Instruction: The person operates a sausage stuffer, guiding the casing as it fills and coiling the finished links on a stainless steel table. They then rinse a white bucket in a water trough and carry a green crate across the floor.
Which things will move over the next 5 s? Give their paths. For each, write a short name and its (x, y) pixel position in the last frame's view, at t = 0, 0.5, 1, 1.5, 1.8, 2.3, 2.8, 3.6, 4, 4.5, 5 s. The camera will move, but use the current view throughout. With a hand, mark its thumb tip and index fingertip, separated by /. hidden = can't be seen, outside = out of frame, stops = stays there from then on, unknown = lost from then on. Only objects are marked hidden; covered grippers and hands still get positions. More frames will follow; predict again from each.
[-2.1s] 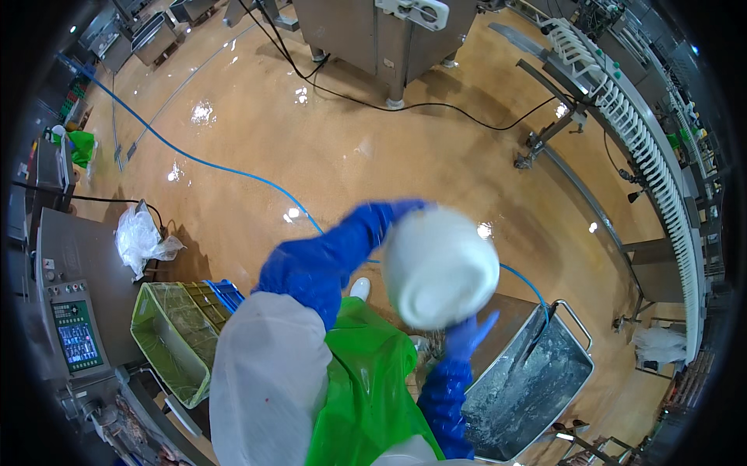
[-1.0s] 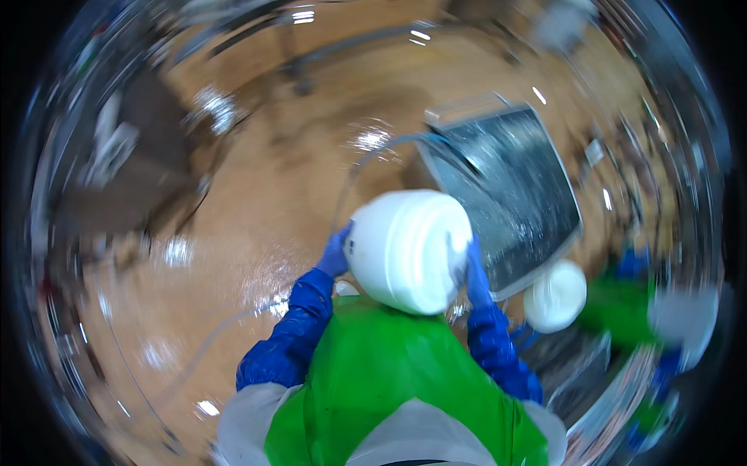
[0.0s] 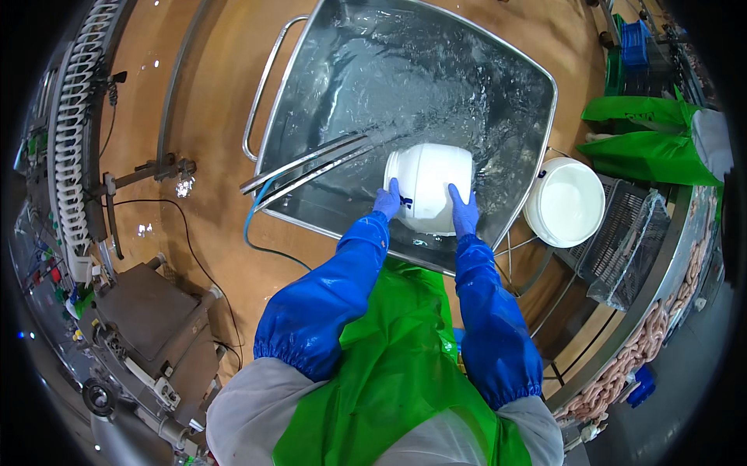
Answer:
white plastic bucket: (430, 188) (426, 195) (427, 195) (432, 206) (465, 248) (516, 275) (507, 254) (512, 265) stops
left hand: (395, 178)/(382, 192) (414, 190)/(400, 191) (413, 181)/(405, 171) (406, 201)/(409, 189) (458, 252)/(463, 238) (508, 279)/(508, 270) (496, 246)/(490, 242) (364, 166)/(379, 160) (389, 172)/(388, 166) (388, 180)/(384, 178) (453, 300)/(468, 292)
right hand: (453, 188)/(465, 185) (453, 198)/(459, 206) (444, 218)/(453, 215) (463, 249)/(466, 245) (503, 312)/(501, 302) (546, 316)/(546, 311) (524, 296)/(531, 290) (409, 213)/(401, 194) (432, 213)/(435, 214) (443, 191)/(440, 195) (471, 196)/(465, 183)

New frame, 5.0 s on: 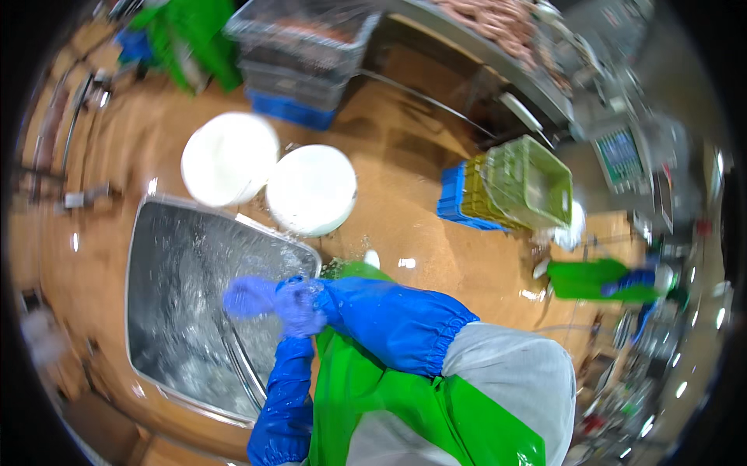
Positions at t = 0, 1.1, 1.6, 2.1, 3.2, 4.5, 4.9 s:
green plastic-lined crate stack on a blue base: (519, 186) (519, 186) (536, 188) (524, 189) (507, 285) (555, 330) (570, 338)
blue water hose: (560, 327) (560, 327) (560, 327) (560, 327) (560, 327) (560, 327) (565, 400)
left hand: (318, 301)/(308, 286) (487, 229)/(479, 227) (530, 219)/(536, 208) (520, 214)/(521, 212) (494, 235)/(497, 233) (545, 324)/(542, 313) (560, 335)/(559, 324)
right hand: (241, 276)/(234, 280) (451, 343)/(452, 342) (476, 332)/(469, 328) (415, 361)/(412, 357) (491, 309)/(475, 316) (586, 363)/(589, 379) (588, 386)/(589, 393)

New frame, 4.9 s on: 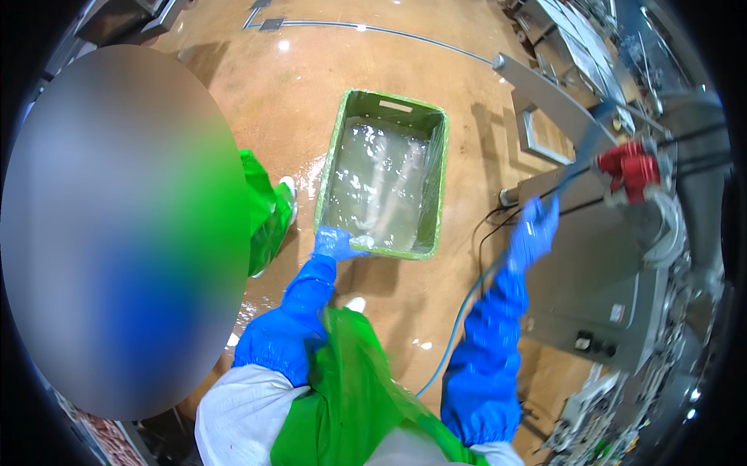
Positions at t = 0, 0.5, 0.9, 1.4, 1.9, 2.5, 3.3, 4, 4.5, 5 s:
green plastic-lined crate stack on a blue base: (383, 174) (397, 78) (406, 34) (393, 10) outside outside outside outside outside outside
left hand: (366, 246)/(343, 233) (395, 138)/(374, 138) (401, 82)/(381, 84) (396, 43)/(376, 46) (393, 17)/(378, 21) outside outside outside outside outside
right hand: (535, 199)/(556, 194) (550, 380)/(559, 378) (456, 295)/(449, 304) (434, 44)/(427, 55) (420, 25)/(420, 32) outside outside outside outside outside

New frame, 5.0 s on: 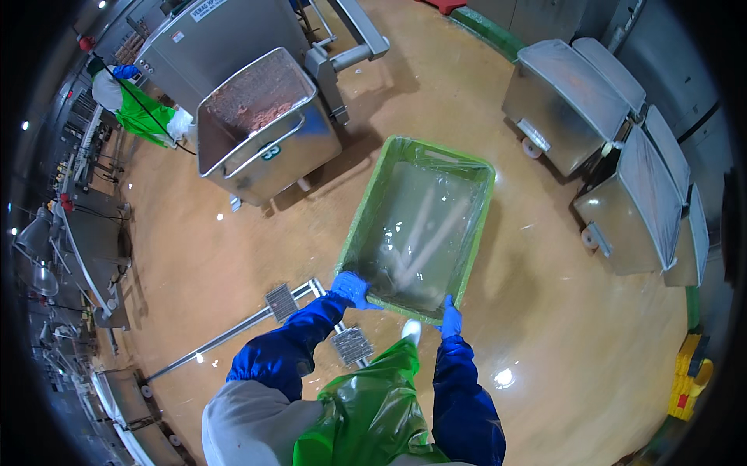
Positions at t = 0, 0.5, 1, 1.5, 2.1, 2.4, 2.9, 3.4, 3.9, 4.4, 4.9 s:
green plastic-lined crate stack on a blue base: (417, 228) (446, 166) (436, 112) (430, 69) (411, 32) (403, 20) (395, 5) outside outside outside outside
left hand: (379, 309)/(366, 289) (443, 210)/(427, 197) (455, 115)/(434, 116) (447, 54)/(432, 58) (428, 13)/(416, 17) (418, 1)/(407, 5) outside outside outside outside outside
right hand: (448, 294)/(440, 301) (496, 204)/(492, 219) (487, 124)/(488, 140) (475, 67)/(477, 80) (449, 18)/(452, 28) (437, 3)/(442, 12) outside outside outside outside outside

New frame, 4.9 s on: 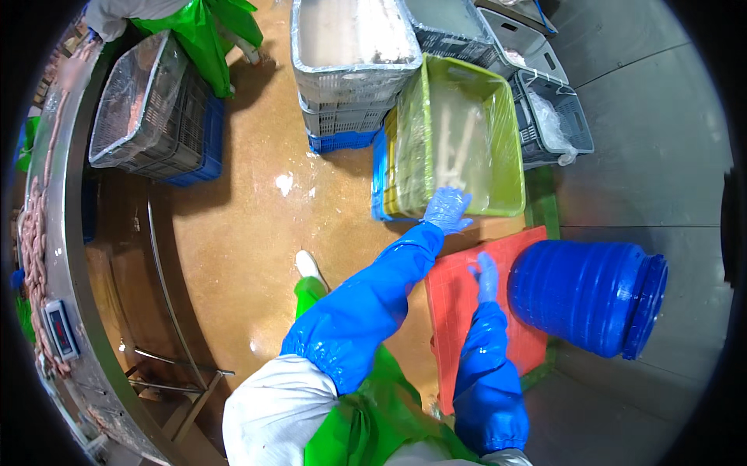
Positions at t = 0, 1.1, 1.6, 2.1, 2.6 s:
green plastic-lined crate stack on a blue base: (455, 140) (480, 113) stops
grey plastic-lined crate stack holding white casings: (350, 52) (366, 69) (381, 59) (376, 76) (355, 111)
left hand: (471, 228)/(464, 203) (222, 336)/(232, 348) (216, 327)/(227, 335) (184, 319)/(194, 328) (177, 334)/(185, 341)
right hand: (485, 259)/(481, 257) (361, 98)/(369, 87) (367, 99)/(372, 89) (315, 119)/(326, 115) (271, 174)/(283, 168)

